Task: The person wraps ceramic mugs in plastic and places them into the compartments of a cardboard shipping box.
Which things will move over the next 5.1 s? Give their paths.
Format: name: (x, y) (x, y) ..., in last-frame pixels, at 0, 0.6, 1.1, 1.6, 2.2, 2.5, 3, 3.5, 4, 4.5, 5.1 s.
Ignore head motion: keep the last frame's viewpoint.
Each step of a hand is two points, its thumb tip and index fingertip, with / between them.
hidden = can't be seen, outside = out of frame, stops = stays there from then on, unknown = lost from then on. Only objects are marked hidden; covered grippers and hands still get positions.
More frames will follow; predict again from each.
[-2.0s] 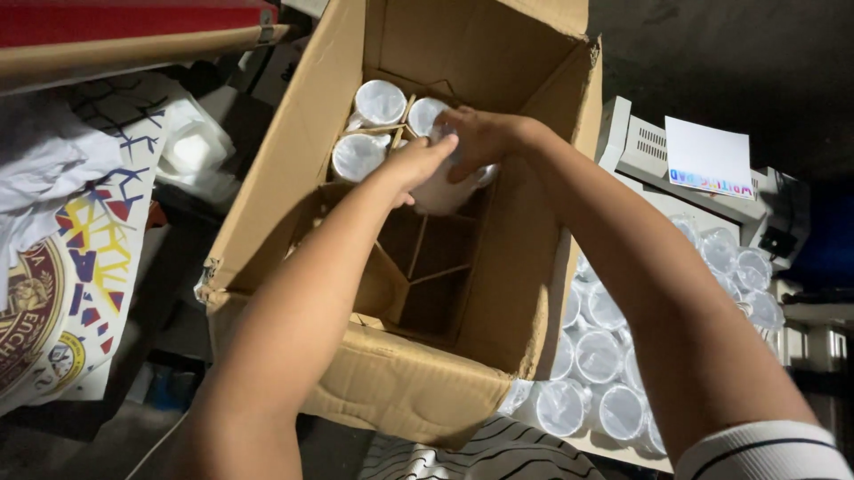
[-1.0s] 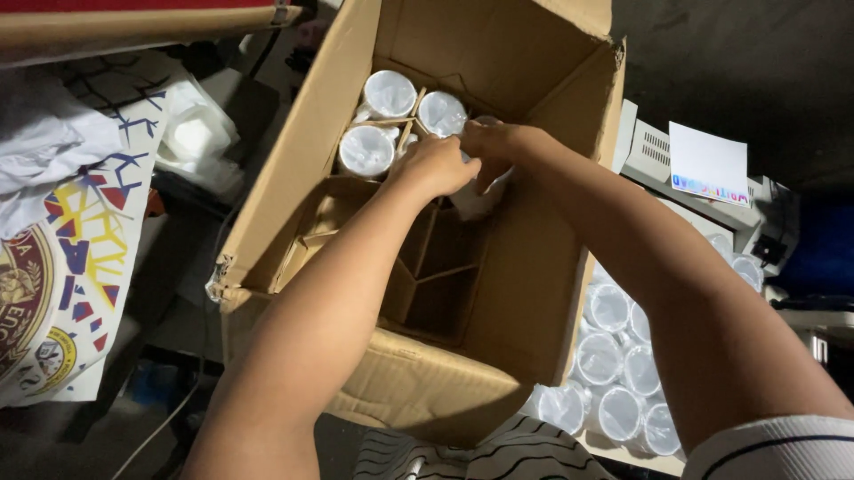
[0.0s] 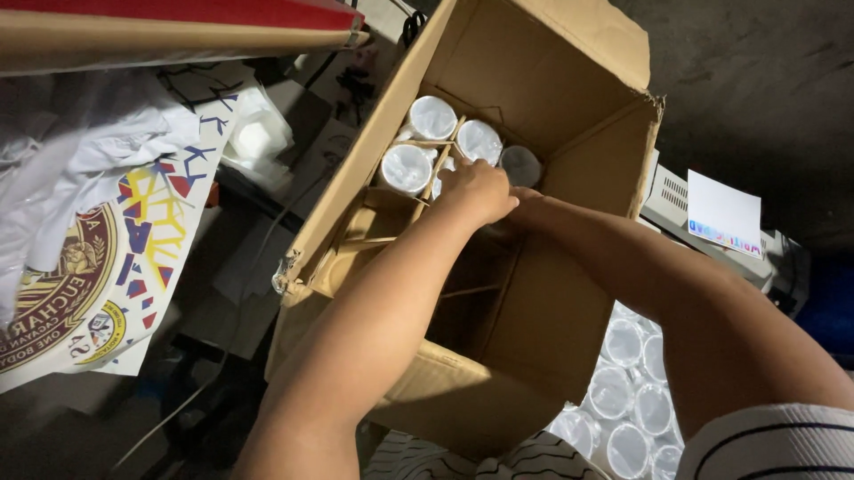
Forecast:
white mug wrapped in plastic: (496, 229) (498, 224) (507, 235) (577, 292) hidden hidden hidden hidden hidden hidden hidden
striped cloth: hidden hidden hidden (818, 432) (818, 432) (739, 388) (702, 378) (674, 366) (625, 388) stops
white ceramic mug: hidden hidden hidden (836, 446) (836, 446) (836, 446) (836, 446) (836, 446) (746, 406) outside outside
clear plastic bag: hidden hidden hidden (837, 448) (837, 448) (837, 448) (837, 448) (837, 448) (737, 405) (821, 424) (797, 394)
left hand: (513, 204)/(494, 186) (512, 196)/(491, 175) (507, 197)/(484, 182) (471, 209)/(449, 187) (654, 419)/(668, 370) (683, 447)/(679, 408) (649, 420)/(636, 393) (653, 385)/(656, 368) (649, 400)/(650, 387) (709, 408)/(697, 362) (677, 339)/(640, 306)
right hand: (496, 217)/(492, 207) (489, 214)/(485, 202) (473, 208)/(472, 198) (681, 293)/(673, 275) (668, 396)/(694, 365) (637, 379)/(648, 361) (639, 377)/(653, 354) (643, 386)/(660, 364) (651, 396)/(656, 396) (731, 431)/(735, 424) (704, 417)/(720, 414)

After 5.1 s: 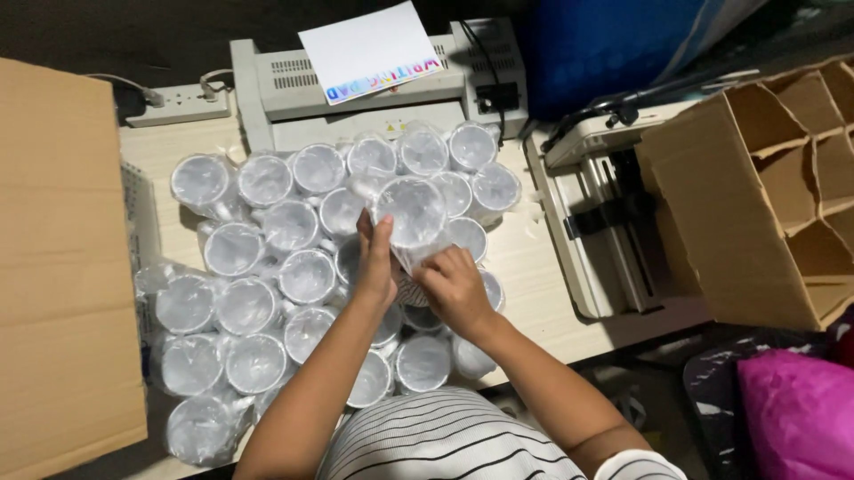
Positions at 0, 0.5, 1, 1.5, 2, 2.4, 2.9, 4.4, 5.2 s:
striped cloth: (411, 285) (411, 285) (411, 285) (411, 285) (411, 285) (411, 285) (411, 285) (462, 211) (464, 236)
white ceramic mug: (410, 216) (397, 221) (427, 249) (441, 256) (461, 226) (476, 222) (454, 227) (387, 244) (408, 252)
clear plastic bag: (408, 223) (396, 227) (414, 246) (433, 252) (397, 227) (351, 216) (305, 231) stops
left hand: (385, 219)/(373, 203) (374, 220)/(402, 212) (401, 231)/(394, 205) (386, 218)/(392, 214) (319, 218)/(327, 209) (278, 226)/(282, 215) (353, 233)/(346, 220) (373, 225)/(363, 242) (425, 251)/(407, 257)
right hand: (419, 280)/(417, 272) (444, 243)/(455, 208) (454, 238)/(443, 229) (475, 235)/(469, 237) (502, 215)/(490, 208) (516, 209)/(504, 201) (492, 213)/(480, 206) (485, 201)/(482, 191) (423, 303)/(418, 275)

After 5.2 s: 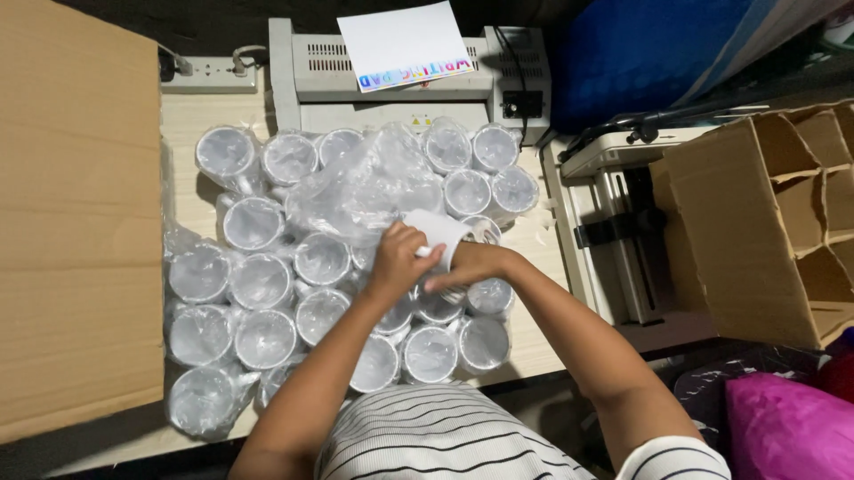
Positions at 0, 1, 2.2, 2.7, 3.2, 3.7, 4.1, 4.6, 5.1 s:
striped cloth: (478, 237) (462, 274) (438, 297) (431, 301) (438, 305) (447, 310) (446, 300) (445, 286) (439, 287)
white ceramic mug: (435, 240) (435, 241) (426, 235) (433, 228) (441, 219) (429, 239) (448, 216) (433, 221) (434, 222)
left hand: (441, 247)/(422, 251) (451, 257)/(432, 258) (374, 218)/(405, 186) (400, 215)/(393, 177) (350, 184)/(401, 181) (392, 235)/(396, 174) (413, 210)/(380, 172) (384, 229)/(396, 173) (400, 208)/(390, 166)
right hand: (434, 298)/(428, 271) (455, 231)/(441, 262) (437, 264)/(424, 244) (405, 287)/(408, 248) (410, 285)/(407, 220) (444, 310)/(408, 244) (456, 274)/(436, 212) (496, 257)/(422, 211) (444, 275)/(424, 216)

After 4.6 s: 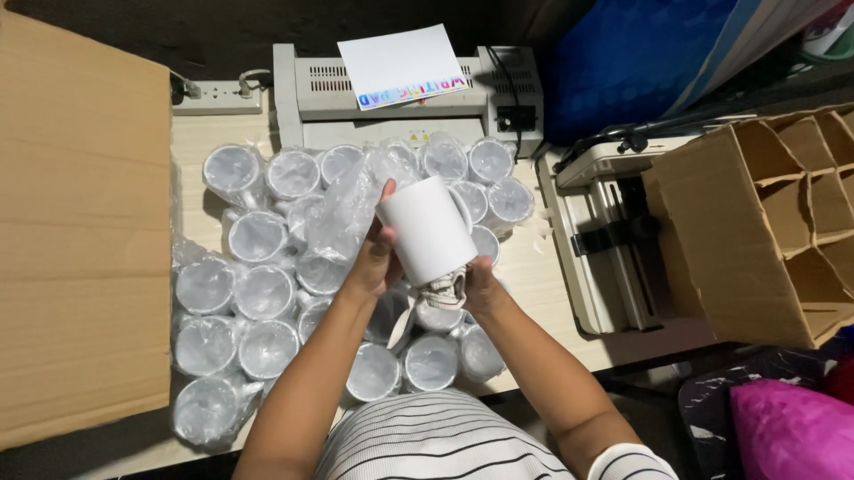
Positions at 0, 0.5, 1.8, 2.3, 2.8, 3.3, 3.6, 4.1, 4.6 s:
striped cloth: (440, 292) (436, 294) (450, 268) (459, 226) (415, 210) (443, 209) (476, 208) (477, 207) (494, 181)
white ceramic mug: (428, 231) (430, 233) (440, 210) (385, 205) (387, 214) (413, 236) (437, 247) (458, 268) (458, 260)
left hand: (381, 239)/(392, 186) (396, 218)/(387, 180) (407, 225)/(380, 206) (370, 209)/(378, 198) (405, 225)/(397, 202) (405, 239)/(404, 206) (445, 278)/(411, 202) (447, 307)/(471, 251) (437, 281)/(431, 220)
right hand: (490, 264)/(419, 222) (441, 283)/(420, 228) (454, 216)/(440, 206) (492, 206)/(476, 204) (412, 220)/(419, 182) (456, 197)/(437, 186) (479, 211)/(464, 202) (470, 208)/(470, 187) (498, 168)/(491, 170)

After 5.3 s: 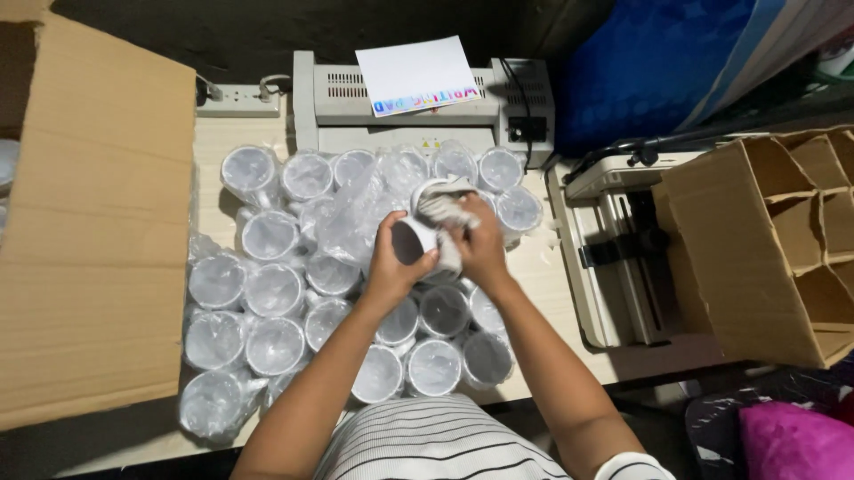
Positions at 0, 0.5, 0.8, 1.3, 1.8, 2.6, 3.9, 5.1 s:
striped cloth: (446, 216) (433, 210) (455, 232) (498, 227) (464, 220) (467, 227) (473, 205) (510, 211)
white ceramic mug: (424, 245) (412, 238) (423, 210) (441, 230) (415, 232) (426, 245) (430, 239) (444, 234)
left hand: (434, 255)/(404, 213) (424, 249)/(395, 205) (401, 225)/(405, 213) (393, 233)/(430, 218) (366, 213)/(409, 216) (384, 225)/(409, 209) (447, 278)/(407, 209) (454, 269)/(406, 223)
right hand: (450, 220)/(452, 201) (428, 234)/(430, 219) (427, 257)/(449, 230) (500, 196)/(476, 173) (451, 225)/(452, 200) (488, 194)/(446, 206) (495, 229)/(483, 210) (535, 212)/(507, 200)

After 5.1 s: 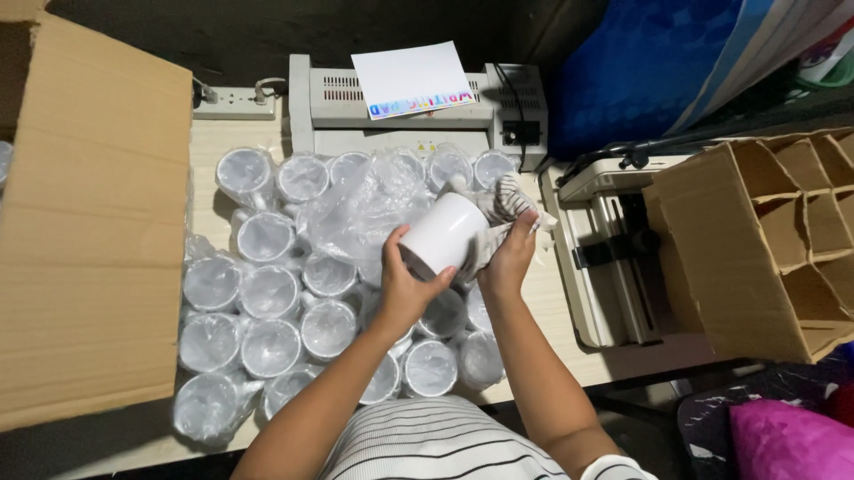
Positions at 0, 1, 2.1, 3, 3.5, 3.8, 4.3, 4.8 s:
striped cloth: (507, 213) (450, 224) (442, 251) (461, 234) (452, 245) (470, 223) (504, 213) (472, 225)
white ceramic mug: (442, 236) (441, 265) (402, 217) (410, 219) (412, 223) (437, 244) (440, 262) (400, 235)
left hand: (452, 271)/(404, 225) (457, 299)/(424, 215) (347, 229)/(384, 218) (402, 226)/(406, 214) (386, 221)/(417, 220) (403, 235)/(434, 240) (411, 257)/(433, 261) (382, 239)/(394, 234)
right hand: (531, 215)/(504, 202) (464, 235)/(447, 229) (457, 219)/(441, 221) (475, 235)/(458, 219) (461, 234)/(449, 220) (473, 221)/(458, 211) (503, 196)/(494, 196) (459, 245)/(467, 215)

